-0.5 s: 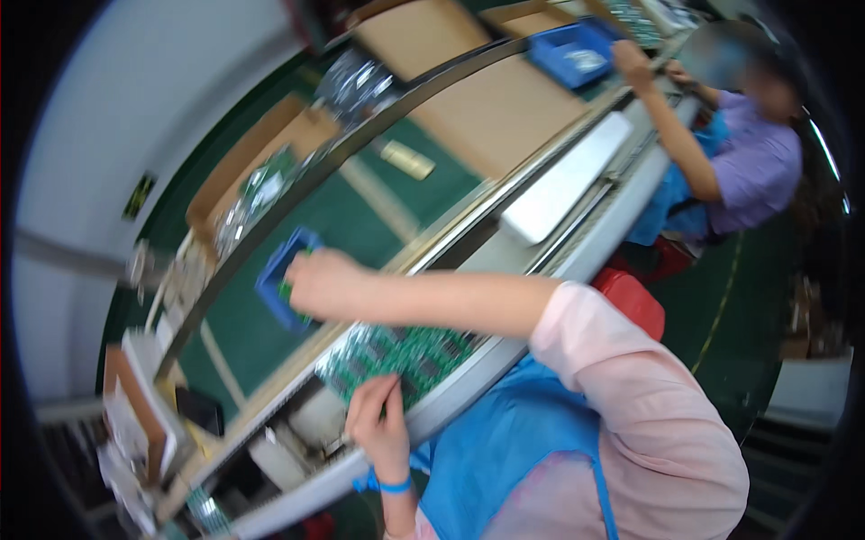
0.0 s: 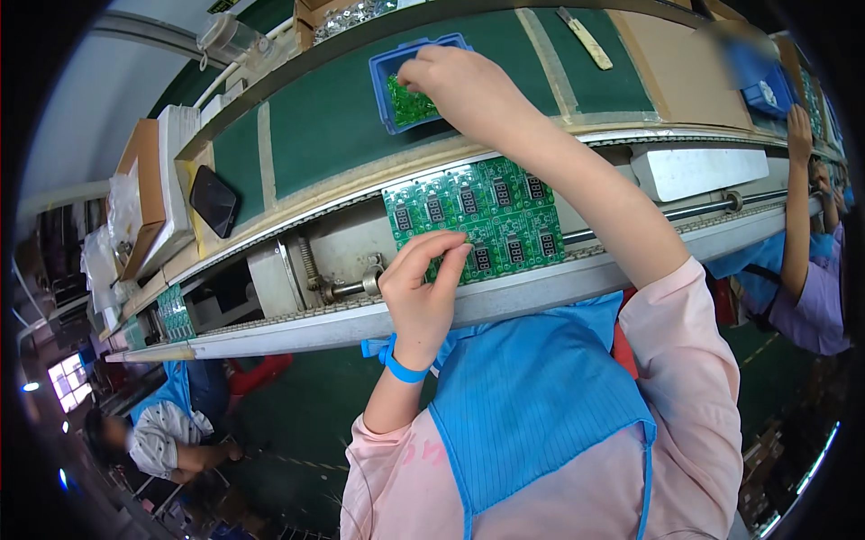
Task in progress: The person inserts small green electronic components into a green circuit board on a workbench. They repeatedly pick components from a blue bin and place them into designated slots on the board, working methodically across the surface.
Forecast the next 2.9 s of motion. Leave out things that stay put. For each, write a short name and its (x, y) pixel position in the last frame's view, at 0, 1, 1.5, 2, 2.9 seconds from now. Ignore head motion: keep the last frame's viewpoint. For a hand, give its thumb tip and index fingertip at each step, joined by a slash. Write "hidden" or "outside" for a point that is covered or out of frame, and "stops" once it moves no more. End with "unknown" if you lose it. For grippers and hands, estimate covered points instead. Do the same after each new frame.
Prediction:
bunch of small green components: (400, 84) hidden hidden (621, 263) (626, 263)
left hand: (461, 248)/(458, 238) (495, 277)/(502, 273) (497, 275)/(509, 267) (506, 274)/(515, 262) (501, 275)/(518, 263)
right hand: (423, 86)/(415, 83) (573, 167)/(550, 155) (615, 254)/(607, 246) (606, 273)/(595, 269) (613, 271)/(604, 273)

